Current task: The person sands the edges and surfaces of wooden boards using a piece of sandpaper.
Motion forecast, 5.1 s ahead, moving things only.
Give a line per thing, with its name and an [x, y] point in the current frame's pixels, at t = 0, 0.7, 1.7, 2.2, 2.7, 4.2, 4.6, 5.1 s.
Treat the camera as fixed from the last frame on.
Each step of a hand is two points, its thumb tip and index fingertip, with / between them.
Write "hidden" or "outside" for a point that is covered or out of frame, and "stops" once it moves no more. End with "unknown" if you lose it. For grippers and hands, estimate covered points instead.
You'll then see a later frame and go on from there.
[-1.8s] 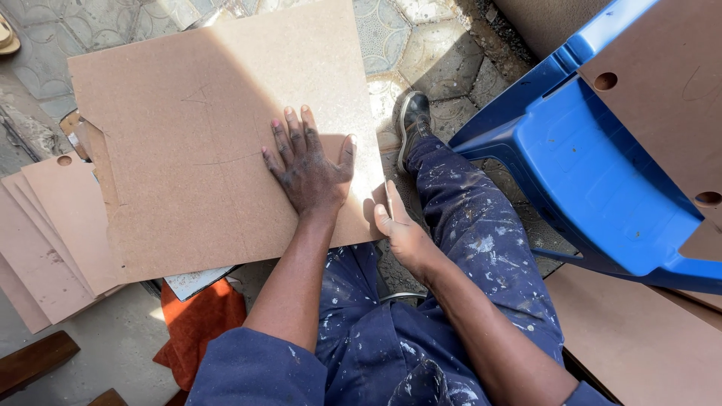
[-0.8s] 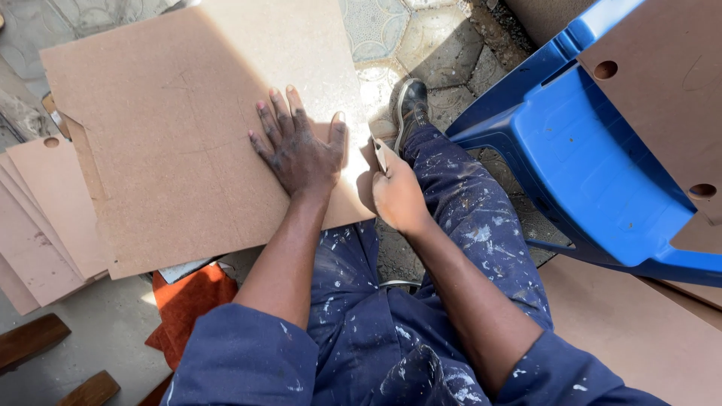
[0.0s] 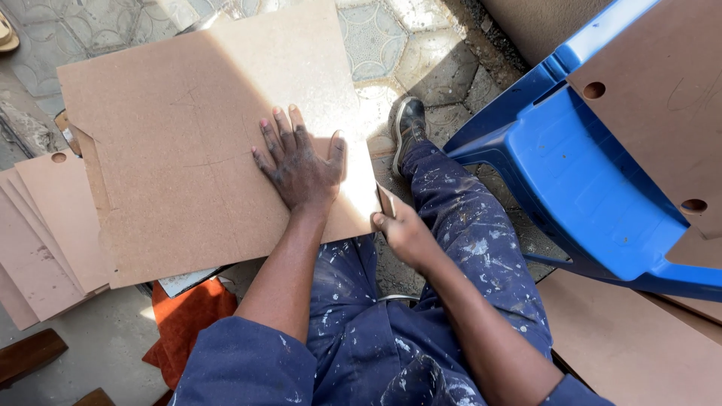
large brown fibreboard with pencil marks: [222, 142] [229, 136] [221, 144] [224, 145] [225, 150] [230, 139] [230, 137] [229, 129]
folded piece of sandpaper: [385, 203] [390, 202] [363, 156] [360, 134] [378, 189] [388, 220] [390, 211] [368, 150]
left hand: [340, 133]/[292, 108] [350, 136]/[304, 111] [336, 139]/[305, 111] [337, 139]/[305, 111] [337, 133]/[304, 108] [367, 121]/[301, 103] [358, 116]/[303, 105] [348, 98]/[302, 62]
right hand: [373, 214]/[372, 185] [383, 171]/[378, 154] [349, 144]/[387, 125] [341, 116]/[381, 108] [352, 133]/[336, 154] [388, 230]/[372, 203] [391, 216]/[374, 190] [363, 150]/[361, 125]

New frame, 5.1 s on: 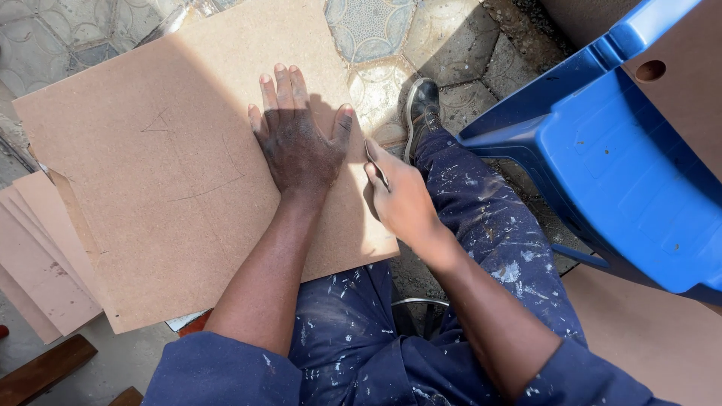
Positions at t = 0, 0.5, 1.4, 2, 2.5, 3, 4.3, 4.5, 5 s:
large brown fibreboard with pencil marks: [212, 158] [215, 161] [226, 161] [227, 157] [223, 161] [221, 159] [218, 160] stops
folded piece of sandpaper: [376, 169] [374, 146] [393, 184] [390, 178] [392, 178] [384, 171] [390, 183] [408, 181] [350, 106]
left hand: [349, 107]/[292, 69] [347, 105]/[292, 67] [349, 101]/[292, 68] [348, 98]/[292, 66] [347, 99]/[290, 67] [348, 99]/[290, 66] [332, 99]/[293, 70] [320, 100]/[290, 68] [316, 102]/[304, 74]
right hand: [370, 170]/[366, 138] [363, 143]/[352, 136] [377, 152]/[381, 158] [353, 136]/[357, 145] [350, 136]/[349, 145] [358, 139]/[353, 141] [378, 167]/[372, 177] [421, 163]/[414, 155] [354, 135]/[351, 97]

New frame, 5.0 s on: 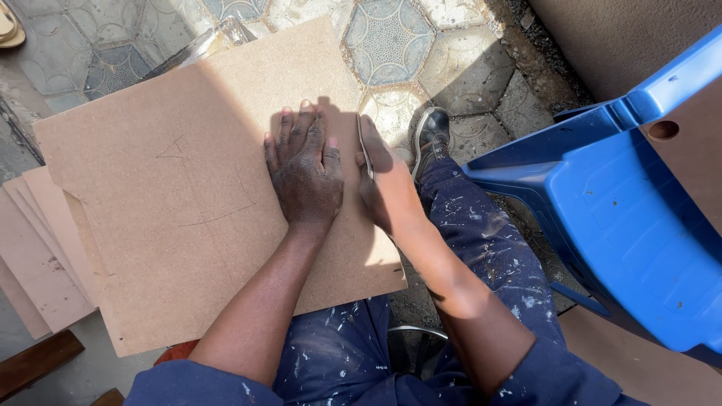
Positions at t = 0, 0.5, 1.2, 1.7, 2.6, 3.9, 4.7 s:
large brown fibreboard with pencil marks: [224, 192] [226, 197] [231, 197] [233, 193] [230, 195] [216, 218] [213, 217]
folded piece of sandpaper: [364, 149] [386, 184] [408, 226] [411, 234] [375, 141] [368, 214] [364, 213]
left hand: [331, 140]/[321, 111] [354, 140]/[320, 108] [354, 139]/[321, 111] [355, 137]/[320, 108] [343, 135]/[316, 107] [339, 135]/[307, 120] [344, 128]/[301, 90]
right hand: [366, 177]/[366, 139] [380, 185]/[364, 152] [413, 251]/[384, 204] [399, 260]/[388, 222] [353, 158]/[351, 135] [354, 233]/[352, 189] [362, 208]/[344, 169]

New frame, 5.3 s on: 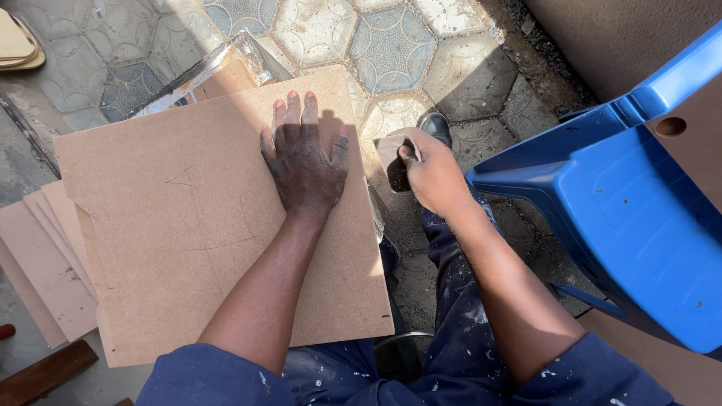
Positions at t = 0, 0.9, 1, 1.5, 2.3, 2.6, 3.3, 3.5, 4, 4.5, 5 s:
large brown fibreboard with pencil marks: [229, 222] [227, 225] [226, 225] [226, 221] [222, 223] [219, 224] [218, 227] [217, 230] [211, 228] [221, 221] [230, 221]
folded piece of sandpaper: [395, 159] [389, 213] [383, 213] [348, 170] [362, 152] [371, 209] [357, 129] [369, 196] [370, 190] [367, 176] [356, 133]
left hand: [343, 127]/[311, 94] [343, 128]/[310, 95] [340, 126]/[310, 93] [330, 129]/[318, 103] [353, 131]/[319, 102] [347, 128]/[318, 102] [346, 130]/[321, 104] [337, 129]/[320, 106] [332, 131]/[322, 105] [331, 127]/[326, 104] [328, 131]/[327, 111]
right hand: [399, 149]/[387, 138] [375, 185]/[403, 178] [381, 183]/[394, 177] [299, 125]/[352, 87] [358, 154]/[350, 135] [370, 210]/[364, 189] [351, 131]/[344, 128] [365, 201]/[367, 220] [364, 193]/[374, 222] [362, 175]/[369, 207] [349, 137]/[349, 154]

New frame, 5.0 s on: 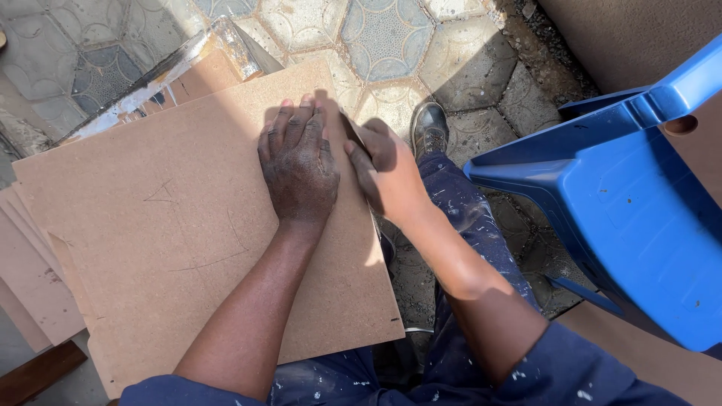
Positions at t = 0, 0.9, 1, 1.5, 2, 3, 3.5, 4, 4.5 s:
large brown fibreboard with pencil marks: [218, 231] [213, 233] [213, 236] [223, 235] [223, 226] [227, 233] [223, 238] [224, 250] [217, 253]
folded piece of sandpaper: [354, 134] [313, 79] [320, 97] [382, 194] [369, 162] [371, 173] [370, 173] [359, 121] [364, 112]
left hand: [323, 130]/[321, 108] [305, 138]/[275, 95] [304, 135]/[281, 92] [326, 130]/[308, 101] [337, 131]/[313, 96] [336, 126]/[317, 97] [309, 71]/[289, 47] [331, 80]/[321, 99] [328, 74]/[321, 89]
right hand: [347, 139]/[346, 156] [295, 87]/[326, 55] [285, 97]/[329, 71] [367, 211]/[376, 181] [359, 166]/[350, 153] [364, 178]/[355, 168] [354, 179]/[353, 156] [350, 127]/[347, 113] [333, 109]/[337, 124]

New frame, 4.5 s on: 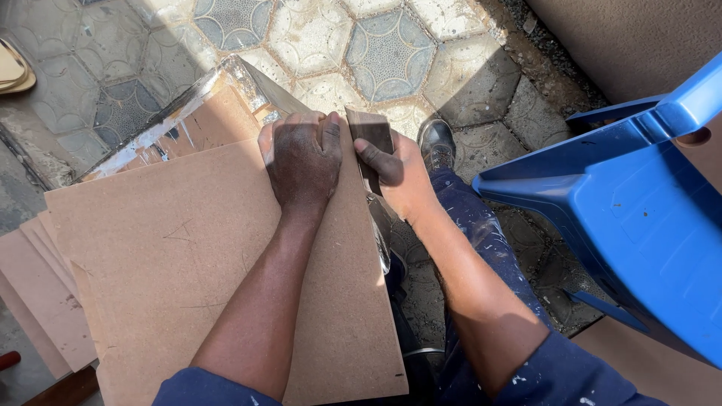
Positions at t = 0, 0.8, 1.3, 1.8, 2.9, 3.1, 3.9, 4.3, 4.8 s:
folded piece of sandpaper: [370, 139] [392, 212] [394, 224] [397, 241] [392, 225] [367, 141] [390, 210] [367, 145] [365, 163]
right hand: [340, 138]/[344, 151] [376, 216]/[373, 181] [371, 231]/[366, 200] [384, 249]/[375, 220] [374, 230]/[370, 200] [348, 135]/[348, 124] [367, 201]/[358, 189] [340, 151]/[335, 125] [357, 172]/[361, 174]

